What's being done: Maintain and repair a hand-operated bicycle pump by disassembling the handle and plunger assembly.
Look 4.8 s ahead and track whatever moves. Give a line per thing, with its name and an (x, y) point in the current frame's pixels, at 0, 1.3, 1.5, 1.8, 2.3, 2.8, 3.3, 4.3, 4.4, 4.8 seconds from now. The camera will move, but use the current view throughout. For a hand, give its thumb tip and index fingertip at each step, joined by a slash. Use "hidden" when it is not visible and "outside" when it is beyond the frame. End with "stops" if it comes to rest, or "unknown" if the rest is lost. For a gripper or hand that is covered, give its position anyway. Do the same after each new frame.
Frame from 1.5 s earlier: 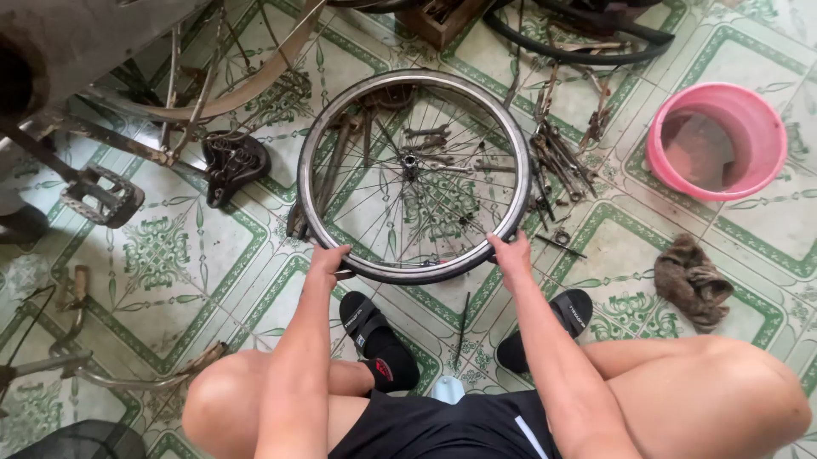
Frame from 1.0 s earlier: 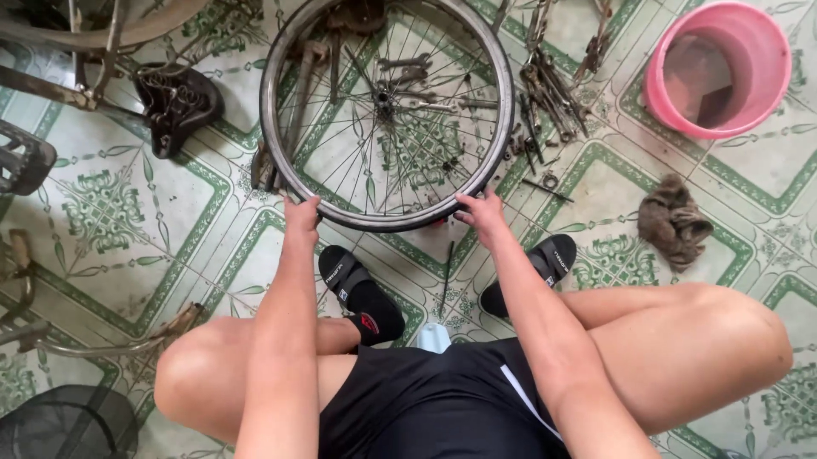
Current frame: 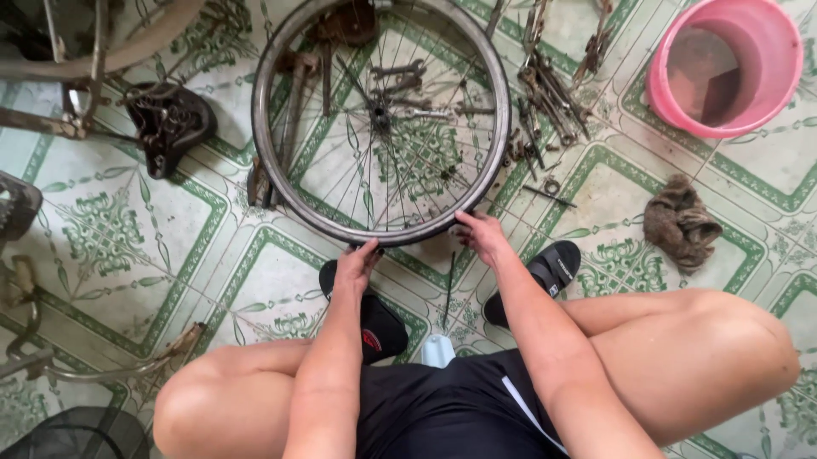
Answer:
left hand: (374, 242)/(367, 235) (423, 192)/(420, 146) (442, 183)/(431, 146) (462, 197)/(471, 157) (463, 261)/(482, 230) (406, 224)/(400, 195) (392, 236)/(377, 207) (432, 228)/(431, 191) (428, 239)/(434, 199) (446, 216)/(438, 152)
right hand: (457, 211)/(458, 210) outside outside (779, 77)/(801, 38) outside outside outside outside outside unknown

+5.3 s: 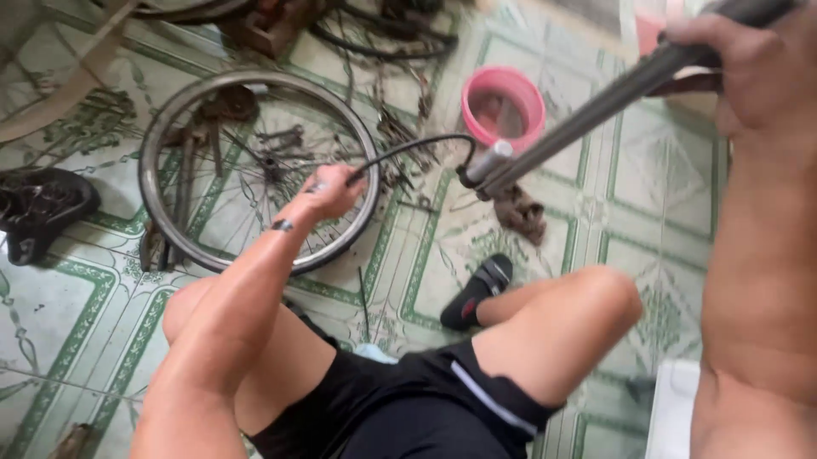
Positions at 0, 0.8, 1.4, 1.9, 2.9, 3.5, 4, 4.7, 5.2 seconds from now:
gray bicycle floor pump with hose: (594, 115) (513, 196) (509, 220) (523, 224) (515, 215) (505, 206) stops
left hand: (366, 187)/(358, 169) (328, 216)/(321, 224) (306, 181)/(299, 178) (307, 183)/(303, 173) (315, 168)/(315, 147) (302, 153)/(291, 141) (306, 160)/(285, 161) (320, 183)/(308, 188) (311, 255)/(323, 262)
right hand: (681, 32)/(688, 31) (498, 212)/(516, 196) (486, 225)/(498, 215) (490, 249)/(507, 245) (365, 183)/(363, 179) (367, 181)/(364, 180) (356, 171)/(358, 159) (344, 186)/(341, 180) (358, 186)/(353, 186)

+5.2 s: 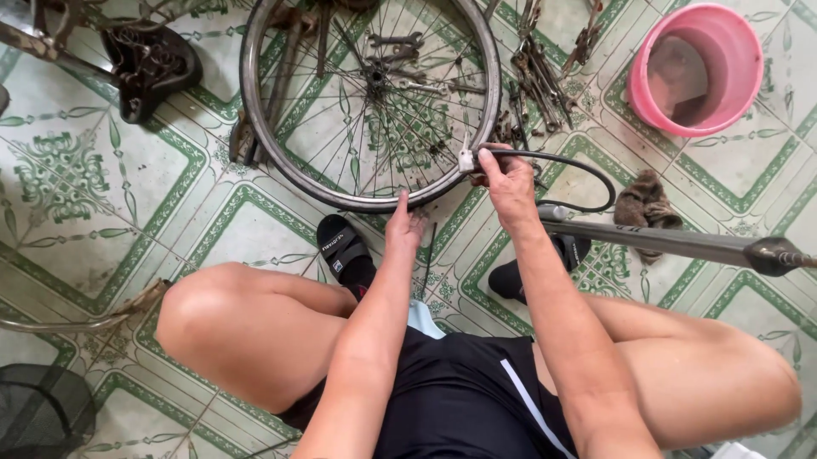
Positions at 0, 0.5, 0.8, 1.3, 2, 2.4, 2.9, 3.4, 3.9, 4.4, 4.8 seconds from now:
bicycle wheel with silver rim and black tire: (371, 84) (374, 87) (382, 98) (375, 102) (370, 108) (366, 105) (369, 109) (375, 112) (391, 109) (389, 113) (391, 116)
gray bicycle floor pump with hose: (677, 242) (682, 255) (682, 255) (669, 239) (649, 251) (648, 238) (652, 239) (657, 250) (675, 244) (671, 256) (660, 250)
left hand: (403, 194)/(412, 202) (391, 197)/(392, 203) (391, 199)/(397, 197) (409, 207)/(414, 202) (417, 210)/(415, 205) (417, 207)/(417, 202) (414, 202)/(414, 203) (420, 208)/(420, 204) (421, 211)/(424, 211) (423, 211)/(420, 205) (427, 213)/(427, 208)
right hand: (484, 152)/(477, 148) (496, 161)/(491, 156) (490, 152)/(484, 151) (435, 156)/(436, 154) (412, 184)/(416, 177) (410, 186)/(415, 178) (411, 190)/(417, 185) (415, 194)/(424, 188) (422, 193)/(429, 186) (420, 195)/(427, 188) (419, 199)/(422, 163)

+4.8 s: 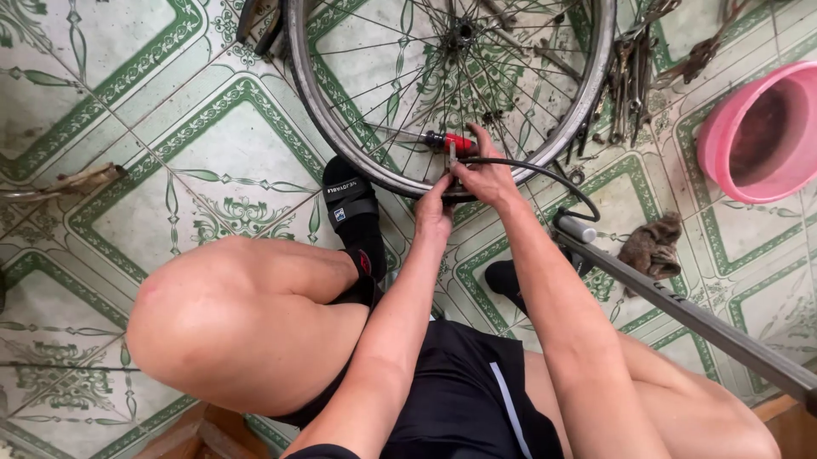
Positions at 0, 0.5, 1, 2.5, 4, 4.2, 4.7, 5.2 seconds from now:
bicycle wheel with silver rim and black tire: (451, 48) (448, 51) (443, 56) (452, 63) stops
gray bicycle floor pump with hose: (696, 319) (696, 323) (711, 333) (709, 339) (700, 333) (699, 332) (706, 335) (710, 333)
right hand: (454, 167)/(470, 124) (480, 190)/(489, 185) (453, 161)/(451, 143) (464, 175)/(466, 158) (464, 181)/(469, 159) (460, 182)/(463, 155) (469, 183)/(466, 152) (467, 183)/(480, 157)

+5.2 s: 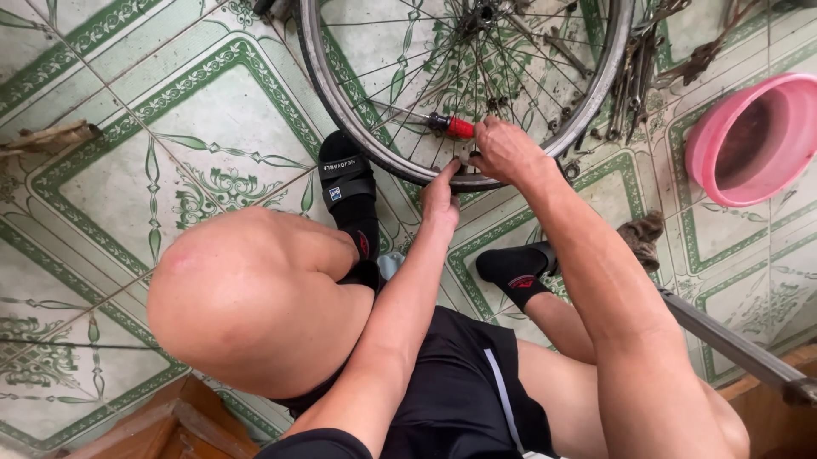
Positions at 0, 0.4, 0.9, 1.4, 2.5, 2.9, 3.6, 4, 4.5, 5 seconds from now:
bicycle wheel with silver rim and black tire: (467, 29) (471, 31) (458, 15) outside outside outside outside stops
gray bicycle floor pump with hose: (702, 328) (706, 332) (725, 324) (712, 326) (641, 332) (641, 332) (641, 332) (672, 328) (668, 314) (637, 317)
left hand: (456, 161)/(451, 159) (458, 160)/(457, 157) (445, 156)/(452, 159) (435, 156)/(441, 158) (436, 142)/(444, 146) (426, 143)/(430, 151) (642, 194)/(651, 127) (707, 219)/(741, 153) (662, 110)/(700, 39) (644, 92)/(681, 8)
right hand: (472, 163)/(487, 136) (474, 160)/(491, 147) (542, 119)/(565, 90) (562, 204)/(576, 196) (473, 240)/(474, 232) (475, 244)/(477, 234) outside outside outside/(815, 434) outside/(793, 454)

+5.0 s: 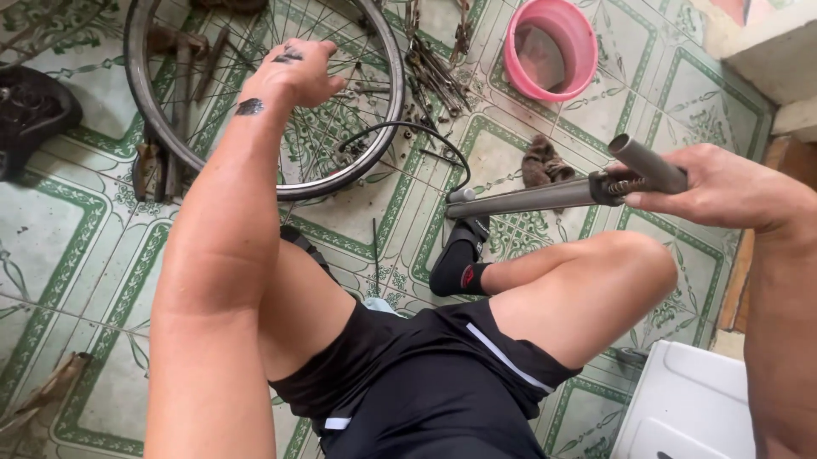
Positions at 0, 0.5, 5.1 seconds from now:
gray bicycle floor pump with hose: (539, 198) (528, 205) (482, 162)
left hand: (342, 82)/(328, 44) (496, 220)/(528, 159) (592, 103)/(554, 90)
right hand: (624, 204)/(615, 178) (615, 221)/(599, 178) (574, 106)/(579, 97)

